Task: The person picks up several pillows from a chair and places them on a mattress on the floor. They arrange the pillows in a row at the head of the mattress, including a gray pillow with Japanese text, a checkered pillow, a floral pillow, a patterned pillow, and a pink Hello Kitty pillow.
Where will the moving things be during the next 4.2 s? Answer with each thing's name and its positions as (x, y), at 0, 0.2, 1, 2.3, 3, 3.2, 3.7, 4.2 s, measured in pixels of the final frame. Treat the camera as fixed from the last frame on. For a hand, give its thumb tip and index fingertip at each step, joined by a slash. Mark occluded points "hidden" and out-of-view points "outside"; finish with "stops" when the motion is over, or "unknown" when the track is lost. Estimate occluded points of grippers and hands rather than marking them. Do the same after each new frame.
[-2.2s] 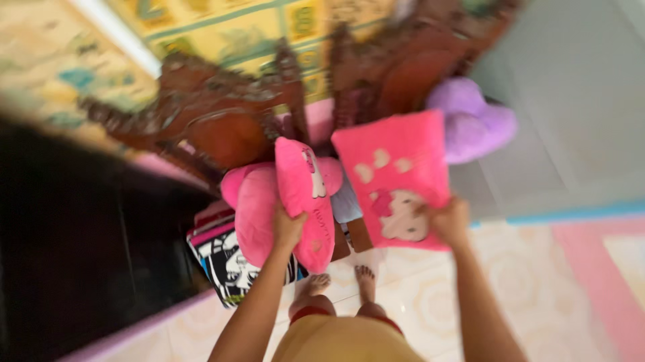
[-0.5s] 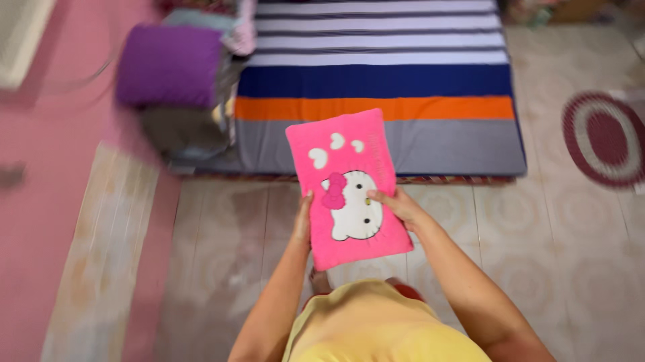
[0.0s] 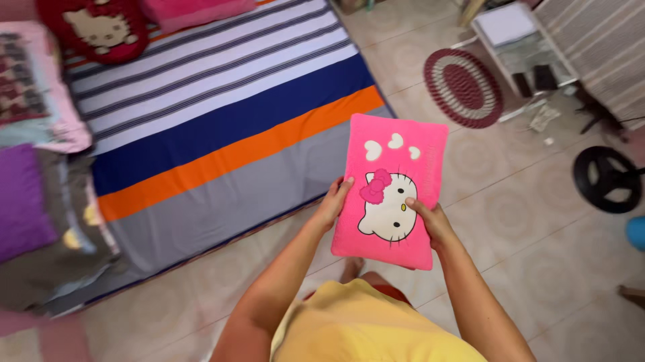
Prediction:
pink Hello Kitty pillow with white hearts: (390, 191) (429, 144) outside outside outside outside outside outside
left hand: (351, 178)/(345, 177) (393, 141)/(383, 139) outside outside outside outside outside outside/(356, 2)
right hand: (409, 198)/(408, 190) (444, 156)/(441, 151) outside outside outside outside outside outside

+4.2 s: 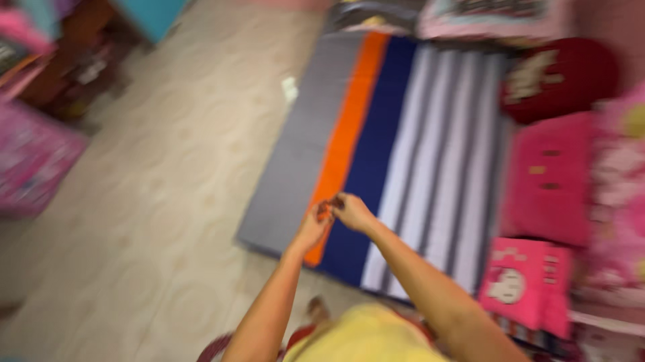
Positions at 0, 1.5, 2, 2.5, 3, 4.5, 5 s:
left hand: (332, 215)/(328, 199) (79, 89)/(81, 83) (63, 42)/(66, 40) outside outside outside (7, 33)/outside
right hand: (330, 208)/(331, 203) (64, 78)/(63, 81) (60, 26)/(58, 30) (40, 25)/(42, 32) (3, 8)/(27, 18) (46, 70)/(53, 67) (57, 66)/(64, 69)

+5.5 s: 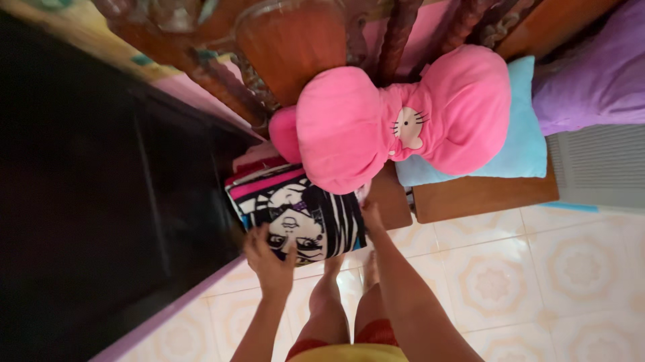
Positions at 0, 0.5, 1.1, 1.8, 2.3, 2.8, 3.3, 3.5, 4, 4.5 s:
stack of folded blankets with cartoon girl print: (297, 219) (328, 214) (356, 221) (405, 247) (467, 283) outside outside outside outside outside
left hand: (294, 245)/(267, 228) (308, 206)/(276, 184) (304, 196)/(278, 189) (353, 218)/(332, 211) (450, 293)/(455, 253) outside outside outside outside outside
right hand: (353, 199)/(356, 201) (387, 215)/(373, 214) (418, 236)/(405, 225) (433, 258)/(410, 240) (432, 268)/(411, 250) outside outside outside outside outside

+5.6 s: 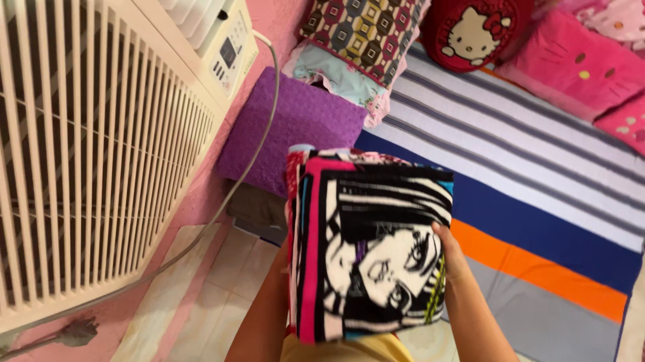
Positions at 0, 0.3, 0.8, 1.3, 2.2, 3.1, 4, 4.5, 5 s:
stack of folded blankets with cartoon girl print: (370, 246) (371, 229) (395, 212) (332, 129) (302, 109) (289, 110) (285, 118) stops
left hand: (323, 203)/(330, 203) (328, 202)/(335, 202) (353, 191)/(359, 193) (256, 150)/(259, 151) (225, 158)/(229, 152) (287, 128)/(255, 105) (284, 179)/(248, 178) outside outside
right hand: (434, 224)/(418, 221) (422, 208)/(419, 203) (450, 208)/(445, 200) (377, 130)/(371, 136) (305, 107)/(313, 72) (306, 91)/(304, 73) (321, 164)/(334, 146) outside outside

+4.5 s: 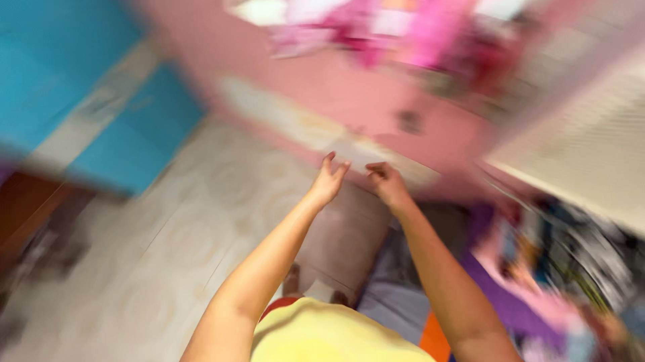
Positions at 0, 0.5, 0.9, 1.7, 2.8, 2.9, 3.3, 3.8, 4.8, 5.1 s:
pink bow-shaped Hello Kitty pillow: hidden outside outside outside outside outside outside (214, 361) (428, 348) (479, 353)
left hand: (347, 162)/(332, 152) (34, 266)/(41, 267) outside outside outside outside outside outside outside/(452, 344) outside/(508, 352)
right hand: (369, 173)/(368, 168) (70, 261)/(62, 259) outside outside outside outside outside outside outside outside

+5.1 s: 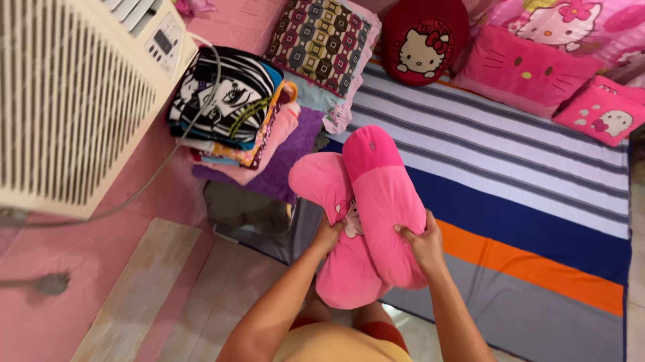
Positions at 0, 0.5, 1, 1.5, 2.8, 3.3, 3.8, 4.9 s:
pink bow-shaped Hello Kitty pillow: (341, 223) (336, 197) (348, 170) (347, 95) (303, 102) (303, 102) (303, 102) hidden
two-tone pink bolster pillow: (386, 206) (320, 44) (265, 46) (265, 46) hidden hidden hidden hidden
left hand: (344, 220)/(333, 202) (331, 185)/(324, 176) (342, 165)/(337, 153) (325, 133)/(315, 115) (312, 102)/(310, 88) (259, 166)/(256, 153) outside outside
right hand: (395, 226)/(409, 209) (340, 75)/(351, 47) (347, 150)/(368, 130) (343, 75)/(353, 50) (315, 107)/(321, 102) (270, 153)/(265, 145) outside outside

